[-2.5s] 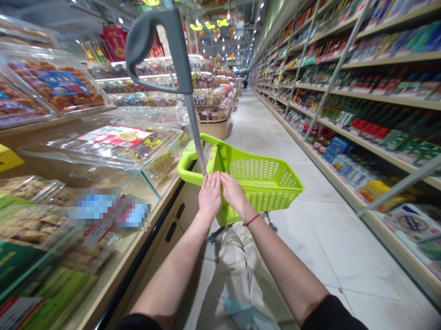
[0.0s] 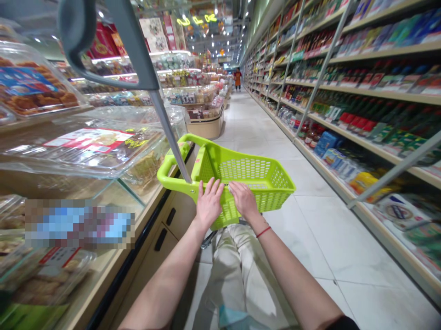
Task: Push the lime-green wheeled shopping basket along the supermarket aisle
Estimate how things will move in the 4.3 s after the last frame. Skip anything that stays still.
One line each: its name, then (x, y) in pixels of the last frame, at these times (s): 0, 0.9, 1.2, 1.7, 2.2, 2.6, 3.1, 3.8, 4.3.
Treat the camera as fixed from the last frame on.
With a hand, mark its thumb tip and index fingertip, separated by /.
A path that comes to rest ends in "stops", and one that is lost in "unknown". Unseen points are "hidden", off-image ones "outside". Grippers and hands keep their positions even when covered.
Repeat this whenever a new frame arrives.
lime-green wheeled shopping basket: (227, 180) (226, 180) (227, 181) (227, 187) (227, 190) (227, 190) (227, 189) (224, 189) (222, 188)
left hand: (216, 200)/(224, 184) (217, 203)/(225, 187) (216, 204)/(224, 188) (213, 213)/(222, 196) (213, 218)/(221, 200) (218, 218)/(223, 199) (231, 220)/(239, 201) stops
right hand: (231, 190)/(226, 183) (241, 192)/(235, 188) (262, 193)/(257, 189) (267, 203)/(261, 197) (236, 213)/(227, 198) (275, 215)/(267, 198) (252, 215)/(242, 198) (255, 215)/(246, 195) (281, 215)/(270, 195)

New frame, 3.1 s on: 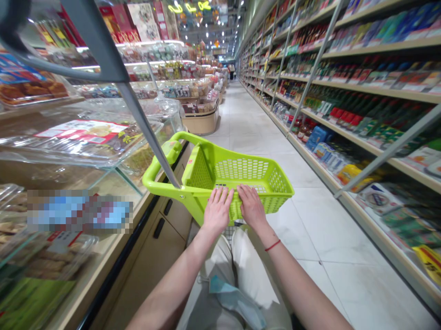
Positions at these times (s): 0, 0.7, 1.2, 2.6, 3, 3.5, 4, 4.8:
right hand: (245, 203)/(236, 187) (248, 203)/(239, 185) (272, 202)/(261, 185) (275, 202)/(267, 185) (280, 203)/(271, 185) (277, 203)/(274, 183) (281, 201)/(272, 185) (262, 202)/(250, 187)

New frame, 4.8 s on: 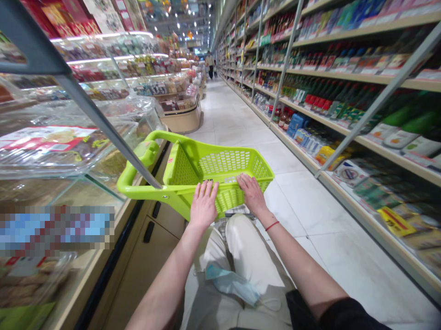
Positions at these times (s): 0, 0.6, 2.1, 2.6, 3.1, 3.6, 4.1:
right hand: (248, 191)/(236, 178) (260, 189)/(256, 172) (239, 191)/(227, 178) (243, 192)/(235, 174) (241, 191)/(230, 178) (238, 192)/(229, 176) (247, 189)/(236, 174)

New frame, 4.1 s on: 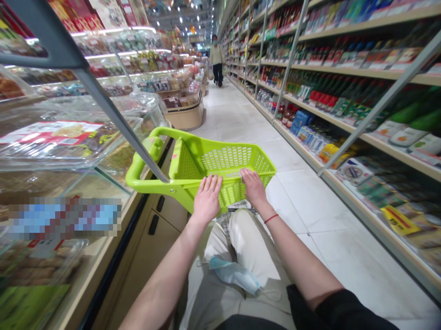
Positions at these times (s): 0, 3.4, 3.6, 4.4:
lime-green wheeled shopping basket: (205, 171) (216, 169) (216, 169) (211, 165)
small white wipe: (243, 174) hidden hidden (221, 175)
right hand: (249, 185)/(239, 170) (231, 186)/(216, 174) stops

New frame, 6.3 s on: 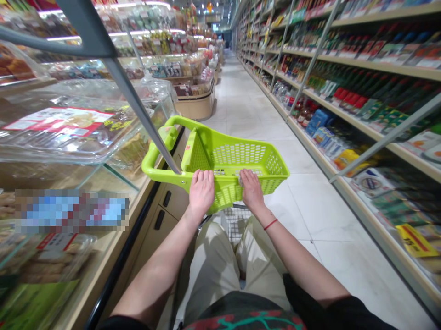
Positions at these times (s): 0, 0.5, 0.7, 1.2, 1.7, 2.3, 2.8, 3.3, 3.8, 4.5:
small white wipe: (241, 177) (229, 175) (242, 175) (216, 175) (247, 174) (241, 175) (235, 176) (201, 175) (224, 178) (233, 178)
left hand: (210, 182)/(212, 174) (210, 181)/(212, 175) (210, 181)/(212, 175) (209, 181)/(212, 177) (199, 185)/(201, 165) (197, 186)/(198, 168) (192, 187)/(197, 167) stops
right hand: (246, 187)/(238, 171) (236, 186)/(225, 172) (251, 187)/(240, 172) (224, 187)/(215, 170) (251, 187)/(241, 172) (208, 184)/(198, 169) (240, 185)/(233, 171) (209, 184)/(199, 169) (226, 188)/(222, 170) (238, 188)/(231, 172)

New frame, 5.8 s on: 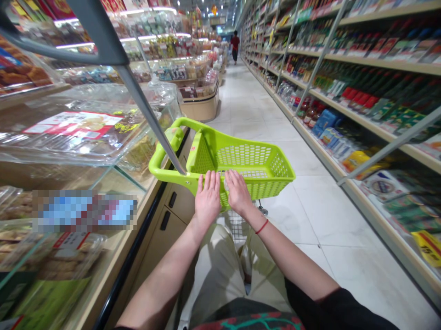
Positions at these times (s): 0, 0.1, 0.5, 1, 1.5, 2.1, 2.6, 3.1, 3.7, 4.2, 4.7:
small white wipe: (227, 178) (225, 178) (249, 177) (232, 178) (251, 178) (232, 178) (259, 180) (241, 180) (264, 179) (247, 179) (270, 180)
left hand: (216, 194)/(219, 173) (216, 194)/(218, 173) (215, 195)/(217, 173) (215, 195)/(217, 174) (214, 196)/(217, 174) (215, 196)/(216, 174) (214, 196)/(215, 174) (232, 194)/(235, 176) stops
right hand: (232, 191)/(226, 173) (231, 191)/(224, 173) (256, 190)/(247, 175) (239, 190)/(232, 174) (257, 190)/(250, 174) (239, 191)/(231, 175) (265, 191)/(258, 174) (247, 191)/(240, 174) (267, 190)/(263, 173) (254, 191)/(245, 175) (274, 191)/(270, 174)

